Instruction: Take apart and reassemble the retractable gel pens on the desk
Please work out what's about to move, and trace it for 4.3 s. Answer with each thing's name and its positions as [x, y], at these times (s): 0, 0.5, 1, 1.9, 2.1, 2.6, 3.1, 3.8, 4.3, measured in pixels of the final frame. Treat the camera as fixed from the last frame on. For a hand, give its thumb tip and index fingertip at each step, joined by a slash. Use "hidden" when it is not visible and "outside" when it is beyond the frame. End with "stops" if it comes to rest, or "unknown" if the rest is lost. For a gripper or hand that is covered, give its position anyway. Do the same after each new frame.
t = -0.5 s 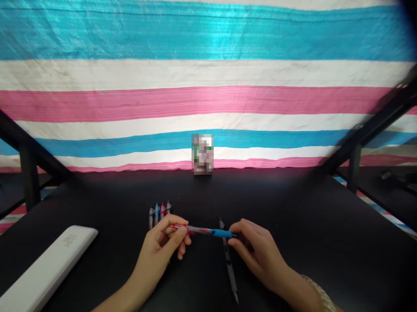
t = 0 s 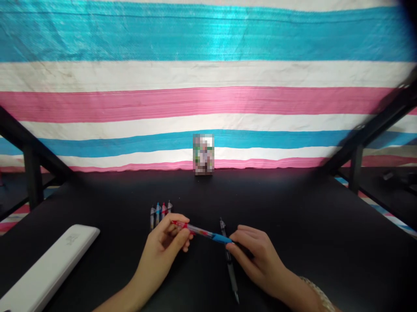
gel pen with red top and blue grip: [205, 233] [181, 234] [177, 240] [169, 225] [168, 224] [170, 231] [179, 210] stops
gel pen with gray grip: [229, 261] [229, 261] [229, 261] [229, 261] [229, 261] [229, 261] [228, 258] [207, 249] [204, 255]
left hand: [193, 229]/[189, 224] [179, 209]/[174, 194] [180, 212]/[177, 201] [172, 198]/[167, 188] [170, 196]/[167, 187] [178, 207]/[178, 197] [226, 274]/[240, 265] [206, 251]/[212, 243] [202, 254]/[210, 259]
right hand: [228, 242]/[234, 258] [233, 242]/[226, 241] [233, 241]/[225, 242] [233, 241]/[226, 242] [233, 241]/[226, 242] [232, 241]/[226, 240] [239, 234]/[232, 235] [223, 249]/[229, 262] [223, 252]/[228, 268]

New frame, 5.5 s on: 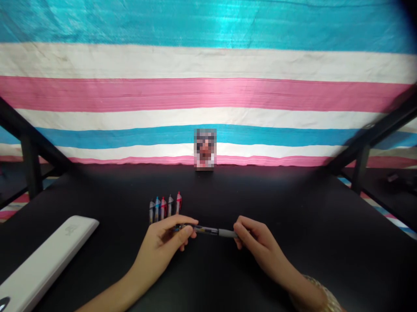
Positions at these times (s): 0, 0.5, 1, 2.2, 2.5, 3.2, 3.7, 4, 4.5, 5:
gel pen with gray grip: [210, 231] [208, 226] [208, 227] [207, 222] [206, 219] [206, 220] [207, 227] stops
left hand: [193, 227]/[198, 225] [190, 225]/[192, 223] [191, 224]/[190, 225] [185, 219]/[186, 221] [180, 217]/[181, 217] [179, 217]/[179, 217] [189, 223]/[189, 225] stops
right hand: [234, 221]/[243, 247] [230, 229]/[233, 234] [234, 220]/[241, 240] [234, 223]/[236, 225] [249, 218]/[253, 221] [253, 220]/[258, 221] [236, 230]/[238, 230] [232, 234]/[229, 220] [236, 230]/[234, 230] [233, 233]/[232, 237]

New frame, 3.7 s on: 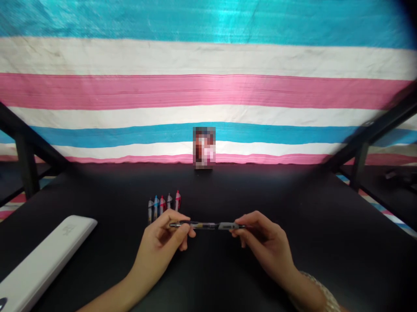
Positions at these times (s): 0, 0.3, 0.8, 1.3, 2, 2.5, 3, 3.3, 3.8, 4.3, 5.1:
gel pen with gray grip: [206, 225] [206, 224] [206, 225] [206, 226] [206, 230] [202, 230] [189, 245] [190, 249] [191, 250] [192, 257] [185, 222]
left hand: [188, 221]/[188, 223] [187, 222]/[187, 223] [187, 220]/[187, 222] [188, 219]/[187, 222] [189, 224]/[189, 221] [189, 219]/[190, 215] [186, 215]/[183, 200] [190, 217]/[187, 204] [191, 219]/[190, 207] [195, 225]/[194, 212] [183, 194]/[179, 184]
right hand: [236, 228]/[237, 228] [232, 232]/[228, 218] [235, 228]/[234, 228] [233, 232]/[231, 235] [228, 229]/[241, 255] [224, 237]/[220, 261] [228, 224]/[223, 242] [228, 225]/[223, 241] [228, 223]/[224, 240] [229, 223]/[225, 239] [233, 221]/[230, 237]

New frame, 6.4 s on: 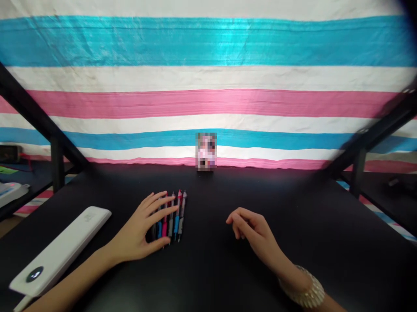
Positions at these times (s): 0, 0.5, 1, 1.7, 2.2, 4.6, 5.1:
gel pen with red top and blue grip: [177, 215] [194, 217] [205, 227] [210, 214] [215, 232] stops
gel pen with gray grip: [182, 216] [199, 218] [210, 231] [214, 241] [220, 236] stops
gel pen with gray grip: [154, 229] [174, 213] [185, 218] [186, 220] [187, 239] [196, 239] [193, 235]
blue gel pen: [160, 226] [179, 212] [191, 215] [193, 214] [201, 232] stops
pink gel pen: [165, 222] [183, 213] [196, 215] [199, 214] [205, 232] stops
gel pen with gray grip: [171, 219] [187, 214] [202, 215] [204, 214] [210, 233] stops
left hand: [169, 234]/[178, 208] [195, 250]/[209, 219] [211, 270]/[218, 226] [216, 265]/[227, 236] [183, 293]/[204, 220] [195, 233]/[202, 234] [185, 224]/[197, 231]
right hand: [231, 213]/[228, 226] [234, 209]/[231, 221] [235, 175]/[231, 180] [222, 175]/[209, 165] [224, 174]/[219, 157] [235, 273]/[225, 263] [234, 214]/[228, 217]

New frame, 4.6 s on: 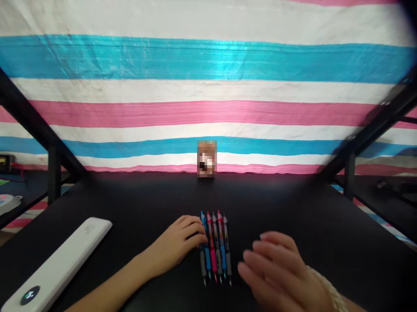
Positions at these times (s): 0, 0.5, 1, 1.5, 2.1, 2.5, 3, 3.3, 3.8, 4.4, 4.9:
gel pen with gray grip: [201, 249] [199, 244] [200, 238] [199, 246] [210, 225] [208, 225] [208, 226] [208, 225] [208, 225] [207, 219] [208, 218]
left hand: [200, 242]/[207, 243] [190, 233]/[202, 239] [199, 237]/[202, 234] [194, 245]/[196, 261] [187, 226]/[192, 223] [187, 226]/[192, 222] [187, 226]/[191, 223] [187, 226]/[191, 223] [186, 225]/[190, 222] [181, 220]/[184, 217] [180, 218]/[182, 217]
right hand: [246, 281]/[236, 271] [239, 221]/[233, 224] [222, 239]/[223, 247] [225, 243]/[222, 248] [235, 224]/[238, 241] [231, 230]/[229, 225] [231, 223]/[237, 240] [232, 224]/[238, 238] [232, 220]/[236, 238] [243, 220]/[247, 223] [248, 219]/[252, 222]

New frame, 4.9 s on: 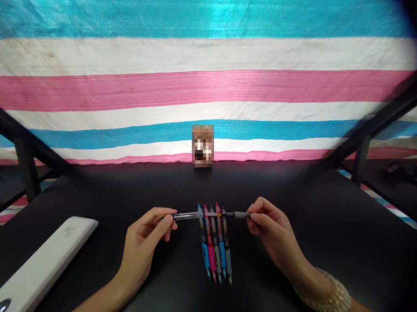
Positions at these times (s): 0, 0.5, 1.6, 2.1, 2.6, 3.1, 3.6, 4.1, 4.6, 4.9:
gel pen with gray grip: [203, 215] [206, 223] [203, 224] [202, 227] [191, 221] [160, 235] [167, 248] [167, 249] [163, 243] [156, 240]
left hand: [171, 216]/[174, 213] [178, 221]/[182, 219] [180, 221]/[182, 221] [181, 223]/[183, 223] [172, 211]/[173, 207] [170, 208]/[171, 191] [173, 212]/[169, 205] [173, 211]/[169, 203] [170, 208]/[165, 200] [164, 206]/[157, 202]
right hand: [250, 214]/[254, 217] [235, 226]/[237, 225] [237, 224]/[233, 228] [236, 228]/[238, 243] [225, 245]/[218, 237] [229, 241]/[219, 232] [228, 241]/[217, 231] [229, 242]/[217, 232] stops

